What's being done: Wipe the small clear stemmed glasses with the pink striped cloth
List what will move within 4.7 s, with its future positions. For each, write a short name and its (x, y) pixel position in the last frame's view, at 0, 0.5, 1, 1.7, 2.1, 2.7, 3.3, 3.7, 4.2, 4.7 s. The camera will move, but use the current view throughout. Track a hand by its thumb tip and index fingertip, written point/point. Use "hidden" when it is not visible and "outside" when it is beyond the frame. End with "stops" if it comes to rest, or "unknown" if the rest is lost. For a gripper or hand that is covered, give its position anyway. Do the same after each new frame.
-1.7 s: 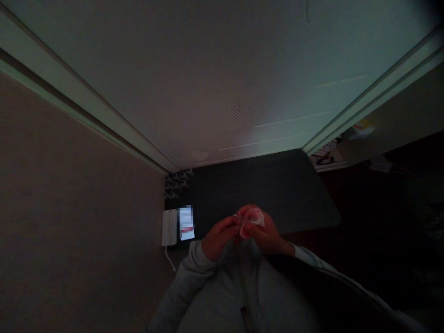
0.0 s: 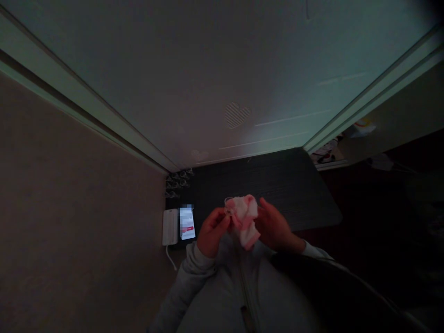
small clear stemmed glass: (230, 206) (234, 209) (230, 206) (236, 210) (238, 209) (239, 209) (238, 209) (235, 208) (235, 215) (223, 224)
pink striped cloth: (245, 218) (241, 222) (240, 222) (239, 223) (240, 221) (243, 225) (241, 221) (241, 217) (242, 220) (235, 231)
left hand: (229, 218)/(231, 215) (234, 219)/(235, 215) (231, 218)/(233, 213) (237, 223)/(238, 215) (236, 221)/(239, 216) (241, 223)/(242, 217) (239, 224)/(236, 215) (233, 218)/(233, 216) (234, 222)/(236, 219) (221, 228)/(223, 225)

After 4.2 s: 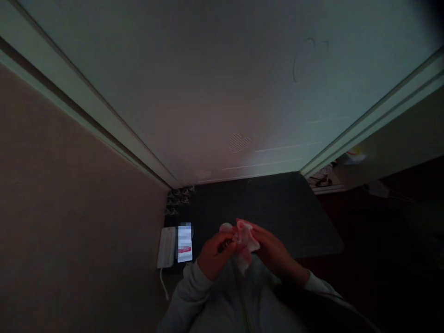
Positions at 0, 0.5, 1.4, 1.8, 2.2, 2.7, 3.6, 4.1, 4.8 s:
small clear stemmed glass: (237, 237) (225, 246) (229, 256) (232, 256) (231, 254) (230, 252) (231, 245) stops
pink striped cloth: (243, 242) (237, 254) (237, 264) (239, 266) (240, 264) (241, 259) (242, 256) stops
left hand: (236, 244)/(237, 241) (224, 250)/(226, 247) (224, 261)/(225, 259) (227, 261)/(229, 260) (225, 260)/(228, 259) (225, 254)/(227, 248) (222, 246)/(224, 238) (223, 249)/(221, 237) (222, 245)/(220, 230)
right hand: (249, 231)/(238, 223) (239, 244)/(232, 238) (236, 259)/(226, 253) (236, 257)/(235, 256) (235, 255)/(236, 255) (234, 250)/(239, 251) (236, 244)/(238, 244) (244, 239)/(235, 232) (235, 243)/(234, 246)

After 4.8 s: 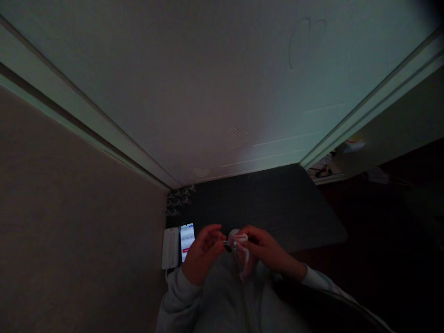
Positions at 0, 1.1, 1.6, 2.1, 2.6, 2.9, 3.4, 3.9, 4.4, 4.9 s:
small clear stemmed glass: (231, 244) (224, 232) (238, 227) (259, 222) (266, 214) (267, 219) (267, 221) (271, 234) (271, 242) (268, 238)
pink striped cloth: (243, 253) (229, 227) (242, 220) (272, 226) (278, 219) (278, 227) (275, 222) (280, 228) (290, 257) (279, 233)
left hand: (224, 243)/(222, 228) (221, 234)/(225, 231) (236, 231)/(236, 224) unknown
right hand: (238, 241)/(237, 243) (237, 233)/(238, 233) (252, 227)/(246, 226) (269, 217)/(263, 220) (282, 211)/(272, 216) (280, 213)/(270, 219) (281, 221)/(271, 223) (283, 235)/(272, 235) (282, 239)/(270, 240) (283, 241)/(271, 236)

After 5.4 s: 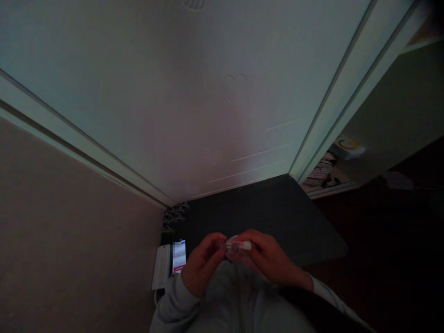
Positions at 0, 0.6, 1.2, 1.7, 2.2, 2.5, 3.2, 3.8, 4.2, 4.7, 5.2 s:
pink striped cloth: (241, 251) (246, 263) (247, 259) (250, 263) (250, 264) (249, 264) (250, 260) (252, 261) (252, 261) (251, 258) (250, 257)
left hand: (224, 251)/(226, 240) (221, 253)/(221, 235) (222, 249)/(224, 242) (224, 258)/(226, 244) (225, 258)/(231, 249) (227, 259)/(226, 237) (222, 247)/(226, 244) (223, 254)/(225, 240) (223, 259)/(224, 239) (218, 243)/(222, 238) (221, 247)/(222, 240)

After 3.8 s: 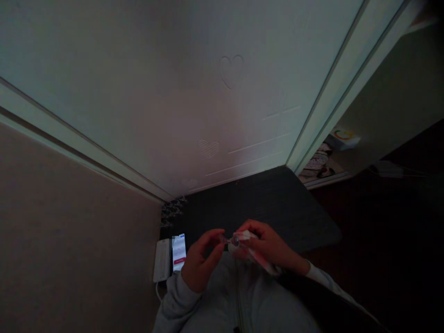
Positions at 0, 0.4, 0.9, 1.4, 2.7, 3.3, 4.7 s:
left hand: (222, 245)/(223, 232) (222, 250)/(222, 231) (216, 234)/(220, 230) (220, 238)/(220, 231) (220, 246)/(222, 235) (221, 238)/(221, 229) (222, 244)/(221, 228)

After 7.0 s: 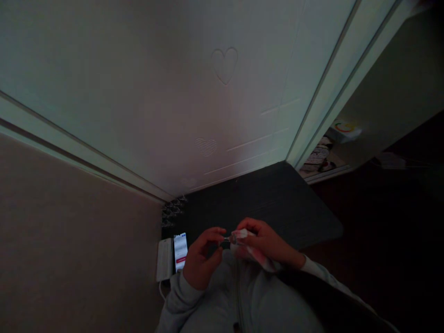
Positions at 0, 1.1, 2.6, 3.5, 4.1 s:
left hand: (221, 249)/(223, 241) (217, 233)/(221, 233) (222, 242)/(223, 231) (221, 245)/(223, 233) (223, 249)/(227, 239)
right hand: (237, 237)/(236, 236) (238, 236)/(236, 236) (239, 236)/(233, 237) (237, 238)/(242, 248) (240, 233)/(237, 236)

